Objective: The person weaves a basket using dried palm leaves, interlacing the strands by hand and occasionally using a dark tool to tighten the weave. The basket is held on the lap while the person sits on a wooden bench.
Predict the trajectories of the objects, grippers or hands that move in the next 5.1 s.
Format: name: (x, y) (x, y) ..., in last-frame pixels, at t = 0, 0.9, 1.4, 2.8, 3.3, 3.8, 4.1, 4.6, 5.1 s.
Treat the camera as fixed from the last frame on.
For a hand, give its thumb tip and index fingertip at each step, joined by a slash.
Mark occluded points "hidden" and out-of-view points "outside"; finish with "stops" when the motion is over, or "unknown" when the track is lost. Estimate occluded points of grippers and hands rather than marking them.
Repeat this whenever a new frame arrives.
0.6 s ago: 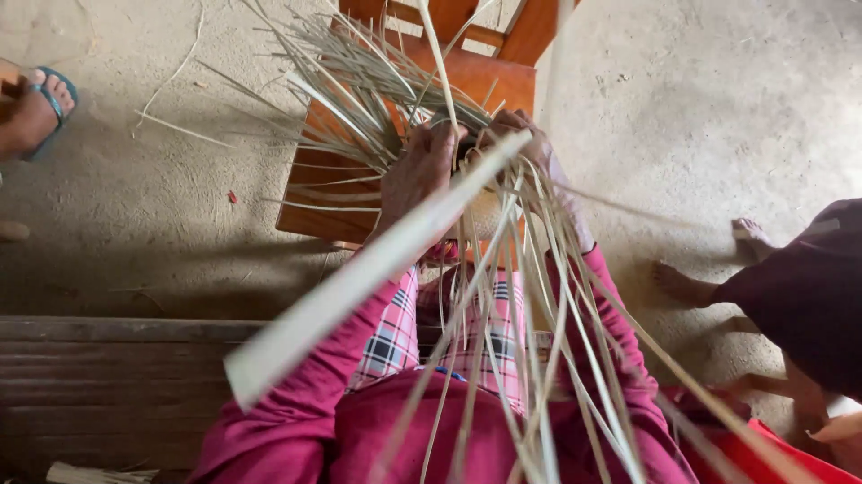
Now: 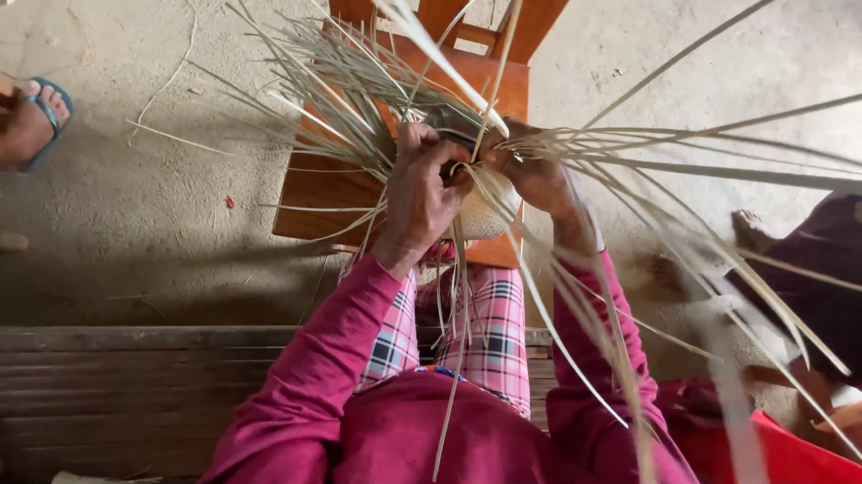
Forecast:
left hand: (468, 174)/(464, 162) (467, 165)/(473, 165) (472, 162)/(472, 161) (468, 162)/(467, 148) (474, 162)/(469, 147) stops
right hand: (477, 158)/(479, 153) (496, 162)/(501, 159) (494, 174)/(501, 169) (485, 189)/(485, 154) (478, 151)/(479, 137) (474, 177)/(475, 153) (480, 178)/(481, 160) (487, 164)/(475, 156) (478, 181)/(476, 167)

